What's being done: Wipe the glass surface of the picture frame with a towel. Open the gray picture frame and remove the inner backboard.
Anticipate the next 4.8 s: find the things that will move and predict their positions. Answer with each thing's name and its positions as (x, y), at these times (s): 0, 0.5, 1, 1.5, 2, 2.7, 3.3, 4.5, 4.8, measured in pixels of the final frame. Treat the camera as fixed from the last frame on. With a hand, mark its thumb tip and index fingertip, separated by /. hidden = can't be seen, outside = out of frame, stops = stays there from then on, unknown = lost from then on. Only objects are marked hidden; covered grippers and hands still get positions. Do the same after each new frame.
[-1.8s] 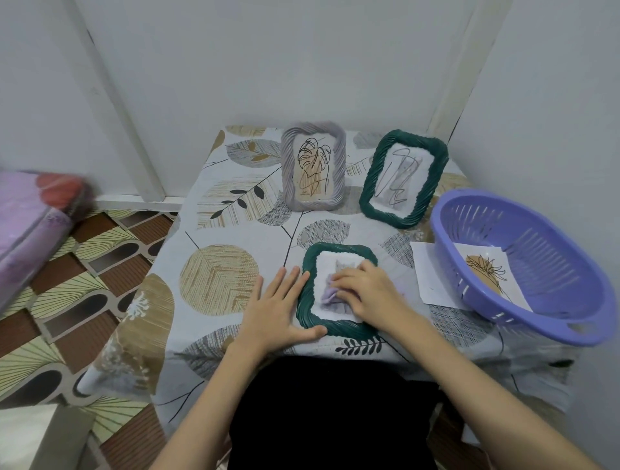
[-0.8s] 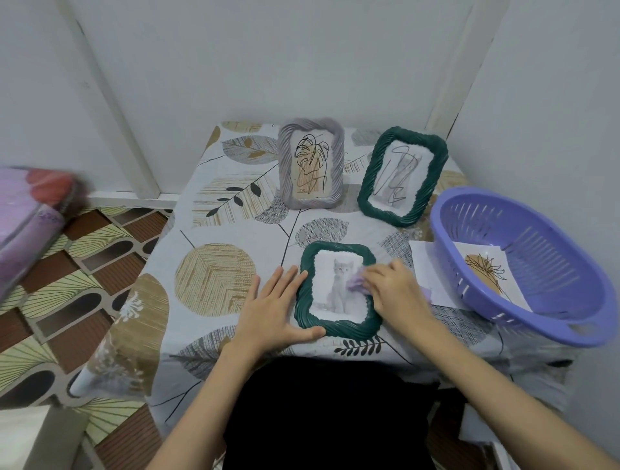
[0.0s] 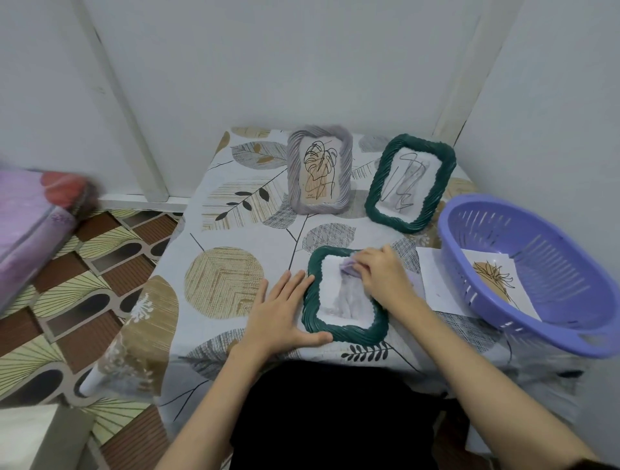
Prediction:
green picture frame with cat photo: (346, 296) (343, 294) (348, 300) (348, 300) (350, 297) (362, 273) (285, 220) (233, 178) (232, 178)
lilac towel: (353, 268) (368, 329) (345, 293) (253, 288) (244, 286) stops
left hand: (333, 336)/(312, 270) (331, 334)/(313, 272) (337, 273)/(342, 254) (252, 284)/(251, 260) (325, 296)/(317, 260) (336, 256)/(321, 199) (264, 213)/(243, 161) (213, 178)/(188, 137) (253, 158)/(256, 132)
right hand: (355, 260)/(352, 257) (361, 304)/(354, 284) (351, 280)/(363, 269) (373, 292)/(357, 282) (376, 302)/(380, 268) (379, 273)/(415, 208) (317, 196)/(306, 148) (255, 158)/(252, 120) (317, 159)/(313, 125)

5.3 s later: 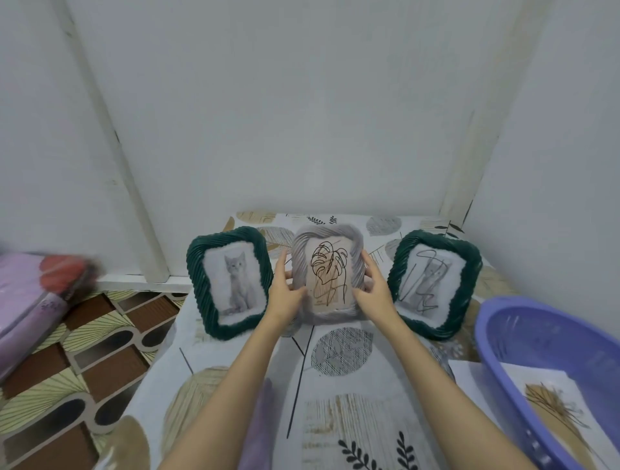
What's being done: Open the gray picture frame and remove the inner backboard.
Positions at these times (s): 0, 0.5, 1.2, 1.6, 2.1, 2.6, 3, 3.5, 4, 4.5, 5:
gray picture frame: (327, 273) (356, 340) (420, 423) (380, 458) (373, 461) (370, 460) (371, 462) (371, 465) (365, 449) (369, 457) (369, 451)
brown cardboard backboard: hidden hidden (418, 424) (380, 460) (372, 463) (371, 460) (371, 462) (372, 464) (365, 450) (371, 459) (371, 453)
monstera leaf print card: (328, 274) (361, 345) hidden hidden hidden hidden hidden hidden hidden hidden hidden
left hand: (305, 290)/(283, 249) (325, 359)/(312, 299) (351, 388)/(349, 351) outside/(328, 399) (352, 464)/(326, 413) (335, 390)/(332, 365) (338, 381)/(333, 368) (335, 379)/(328, 364) (343, 444)/(335, 402) outside outside
right hand: (351, 290)/(361, 249) (364, 340)/(385, 289) (451, 419)/(471, 353) (420, 436)/(427, 392) (387, 453)/(414, 409) (394, 391)/(390, 369) (390, 386)/(388, 374) (393, 388)/(395, 368) (388, 464)/(394, 418) outside outside

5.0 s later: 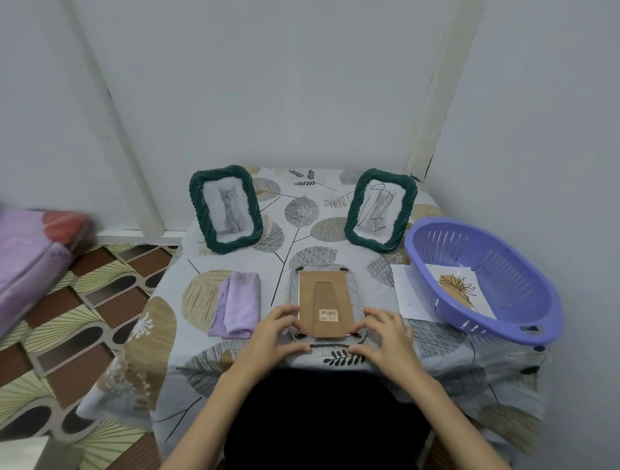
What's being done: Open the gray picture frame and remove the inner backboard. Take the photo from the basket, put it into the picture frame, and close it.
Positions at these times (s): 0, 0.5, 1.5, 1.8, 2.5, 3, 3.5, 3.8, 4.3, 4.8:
gray picture frame: (325, 306) (324, 306) (319, 306) (317, 307) (320, 310) (318, 306) (309, 307) stops
brown cardboard backboard: (325, 303) (324, 303) (323, 295) (330, 282) (349, 273) (379, 304) (364, 304) stops
monstera leaf print card: hidden hidden (302, 293) (302, 293) (302, 293) (302, 293) (302, 293) (304, 280) stops
left hand: (310, 349)/(305, 336) (309, 334)/(303, 308) (294, 303)/(303, 286) (291, 315)/(295, 305) (326, 296)/(326, 255) (285, 298)/(290, 278) (291, 292)/(281, 268) (305, 302)/(289, 263) (306, 303)/(298, 276) (309, 310)/(288, 261)
right hand: (345, 348)/(350, 331) (342, 339)/(352, 324) (317, 299)/(327, 280) (323, 294)/(334, 269) (341, 290)/(356, 259) (372, 313)/(383, 288) (347, 309)/(361, 288) (317, 327)/(325, 300) stops

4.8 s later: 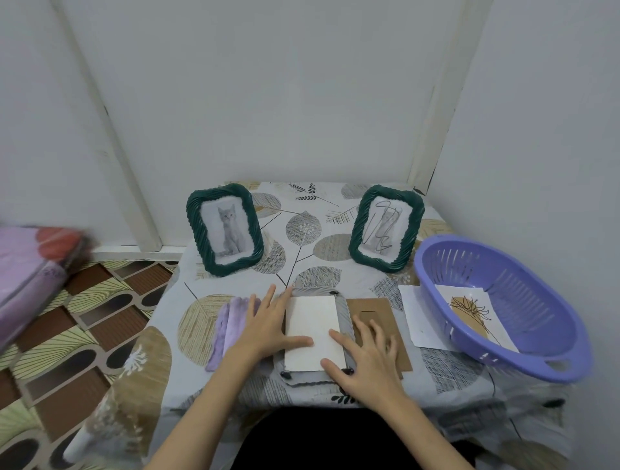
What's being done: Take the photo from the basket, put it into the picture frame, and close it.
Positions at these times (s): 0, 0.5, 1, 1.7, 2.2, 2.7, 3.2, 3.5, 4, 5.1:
monstera leaf print card: (314, 333) (314, 330) (313, 326) (317, 322) (395, 305) (443, 312) (438, 317) (427, 323) stops
flower print card: (474, 316) (474, 316) (474, 316) (474, 316) (474, 316) (474, 316) (474, 316) (474, 316) (475, 316) (447, 278)
purple plastic basket: (502, 306) (502, 306) (502, 306) (502, 306) (516, 306) (535, 294) (514, 297) (500, 302) stops
left hand: (314, 338)/(290, 284) (312, 338)/(302, 282) (298, 303)/(296, 283) (300, 294)/(293, 293) (352, 277)/(352, 266) (409, 293)/(402, 277) (414, 319)/(404, 291) (403, 253)/(413, 251) (436, 281)/(429, 253) (421, 244)/(440, 238)
right hand: (324, 361)/(330, 329) (323, 361)/(330, 329) (322, 361)/(330, 329) (360, 328)/(369, 297) (460, 322)/(454, 297) (481, 281)/(477, 264) (451, 284)/(448, 265) (432, 293)/(431, 272) (478, 334)/(505, 303) (444, 294)/(445, 283)

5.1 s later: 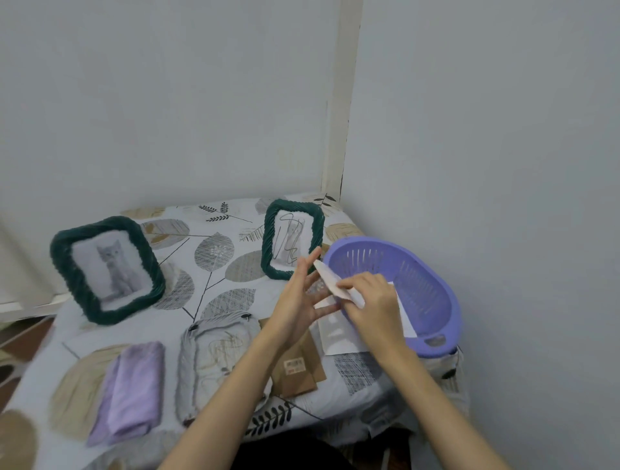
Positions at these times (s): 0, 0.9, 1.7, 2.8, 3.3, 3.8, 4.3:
brown cardboard backboard: (294, 358) (294, 358) (294, 358) (285, 336) (228, 364) stops
flower print card: (338, 284) (204, 359) (198, 380) (161, 395) stops
left hand: (307, 255)/(326, 247) (201, 374)/(204, 344) (209, 379)/(199, 337) (205, 389)/(200, 348) (208, 390)/(203, 349) (215, 397)/(209, 353) (216, 387)/(206, 347)
right hand: (339, 298)/(338, 288) (241, 373)/(232, 346) (229, 385)/(233, 350) (280, 339)/(297, 312) (223, 362)/(235, 339) (225, 366)/(237, 342) (228, 366)/(239, 343)

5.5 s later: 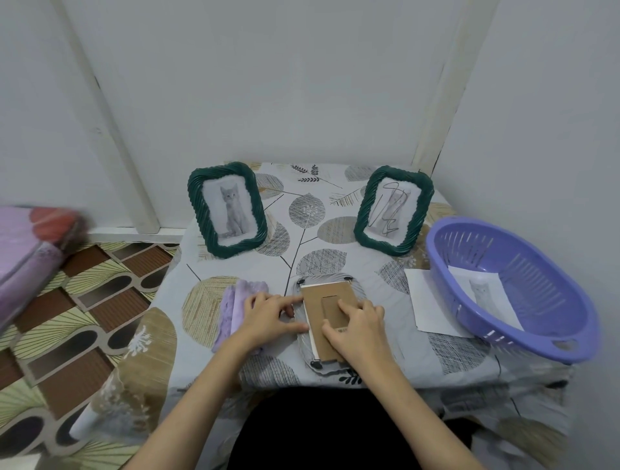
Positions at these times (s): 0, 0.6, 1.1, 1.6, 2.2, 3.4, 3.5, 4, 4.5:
left hand: (311, 322)/(305, 290) (310, 323)/(304, 289) (321, 322)/(316, 295) (320, 330)/(314, 297) (320, 330)/(315, 297) (311, 333)/(311, 310) (306, 315)/(307, 295) (316, 289)/(305, 270) (317, 288)/(309, 273)
right hand: (325, 318)/(340, 299) (321, 315)/(338, 298) (341, 316)/(341, 295) (365, 345)/(357, 316) (365, 346)/(362, 336) (348, 351)/(351, 316) (352, 333)/(361, 302) (345, 284)/(346, 274) (346, 285)/(347, 276)

